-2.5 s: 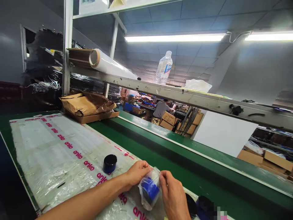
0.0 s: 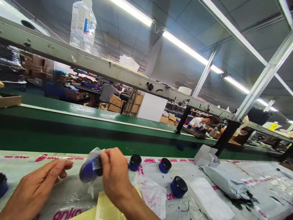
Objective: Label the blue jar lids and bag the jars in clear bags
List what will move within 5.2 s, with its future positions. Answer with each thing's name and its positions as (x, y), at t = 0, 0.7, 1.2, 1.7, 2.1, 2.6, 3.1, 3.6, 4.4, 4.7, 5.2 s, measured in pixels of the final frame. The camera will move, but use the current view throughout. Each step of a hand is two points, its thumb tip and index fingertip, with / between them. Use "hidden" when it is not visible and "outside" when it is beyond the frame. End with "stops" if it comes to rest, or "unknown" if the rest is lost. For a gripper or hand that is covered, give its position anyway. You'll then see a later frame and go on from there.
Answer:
blue jar in a clear bag: (91, 169) (185, 165) (188, 170) (191, 177) (191, 177) (191, 177) (191, 177) (191, 177) (191, 177) (191, 177) hidden
clear plastic bag: hidden hidden hidden hidden (143, 188) (143, 190) (132, 180) (138, 197) (114, 181) (119, 184) (115, 190)
right hand: (103, 155)/(99, 160) (188, 157)/(187, 163) (180, 162)/(178, 161) (152, 201)/(149, 205) (146, 180)/(142, 174) (145, 175)/(143, 180) (141, 164)/(141, 168) (134, 172)/(129, 174) (114, 186)/(118, 193) (119, 188)/(123, 195) (123, 178)/(117, 190)

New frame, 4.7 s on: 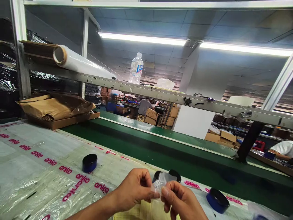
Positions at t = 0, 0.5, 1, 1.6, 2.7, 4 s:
blue jar with dark lid: (158, 177) (158, 177) (158, 177) (158, 177) (160, 184) (150, 178)
clear plastic bag: (162, 185) (159, 188) (161, 189) (160, 151) (164, 178) (151, 175)
left hand: (162, 196)/(150, 188) (164, 195)/(154, 192) (151, 184)/(150, 186) (151, 157)/(153, 157) (150, 180)/(150, 182) (147, 158)/(146, 166)
right hand: (162, 186)/(165, 198) (165, 180)/(160, 191) (168, 180)/(166, 182) (165, 157)/(161, 155) (172, 194)/(167, 194) (163, 168)/(162, 167)

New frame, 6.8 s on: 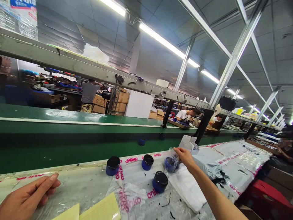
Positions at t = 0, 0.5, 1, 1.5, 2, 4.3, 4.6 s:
clear plastic bag: hidden hidden hidden (183, 184) (188, 180) (111, 198) (105, 186)
right hand: (173, 147)/(174, 150) (180, 184)/(182, 188) (180, 187)/(179, 186) (185, 183)/(185, 188) (195, 174)/(193, 174) unknown

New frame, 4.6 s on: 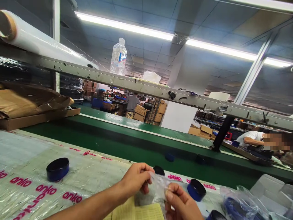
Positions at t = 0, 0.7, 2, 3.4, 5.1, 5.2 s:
blue jar with dark lid: (158, 172) (158, 172) (159, 165) (158, 187) (85, 156) (97, 159)
clear plastic bag: (158, 186) (159, 164) (161, 164) (165, 187) (87, 154) (99, 157)
left hand: (152, 175)/(154, 174) (150, 167)/(153, 165) (151, 157)/(153, 158) (164, 185)/(165, 187) (91, 150)/(89, 152) (103, 151)/(98, 155)
right hand: (168, 188)/(168, 193) (165, 168)/(166, 171) (172, 162)/(171, 167) (170, 176)/(168, 175) unknown

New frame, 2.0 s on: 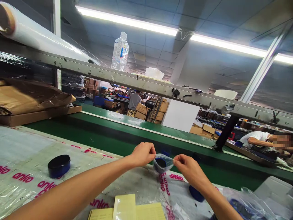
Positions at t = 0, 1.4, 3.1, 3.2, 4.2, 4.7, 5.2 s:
blue jar with dark lid: (161, 164) (160, 186) (84, 154) (97, 157) (218, 179) (214, 194) (216, 195)
clear plastic bag: (163, 163) (166, 186) (87, 152) (99, 155) (215, 176) (213, 192) (216, 193)
blue jar with dark lid: (166, 152) (166, 152) (166, 152) (166, 152) (166, 152) (166, 152) (160, 144)
left hand: (152, 156)/(154, 156) (166, 185)/(166, 186) (91, 148)/(89, 149) (103, 149)/(99, 152) (186, 175)/(180, 176) (148, 145)/(147, 143) (156, 150)/(154, 142)
right hand: (174, 161)/(172, 166) (172, 175)/(169, 175) unknown

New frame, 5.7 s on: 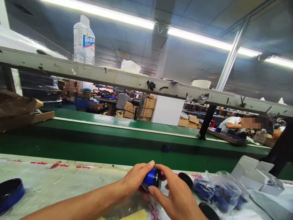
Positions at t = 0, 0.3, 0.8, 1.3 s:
blue jar with dark lid: (152, 178) (165, 197) (177, 178) (177, 178)
blue jar with dark lid: (167, 147) (167, 147) (163, 146) (146, 170)
left hand: (154, 161)/(156, 174) (141, 196)/(141, 188) (143, 199)/(140, 189) (139, 193)/(141, 163)
right hand: (155, 188)/(155, 166) (163, 194)/(160, 179) (161, 146)/(162, 144) (145, 174)/(150, 152)

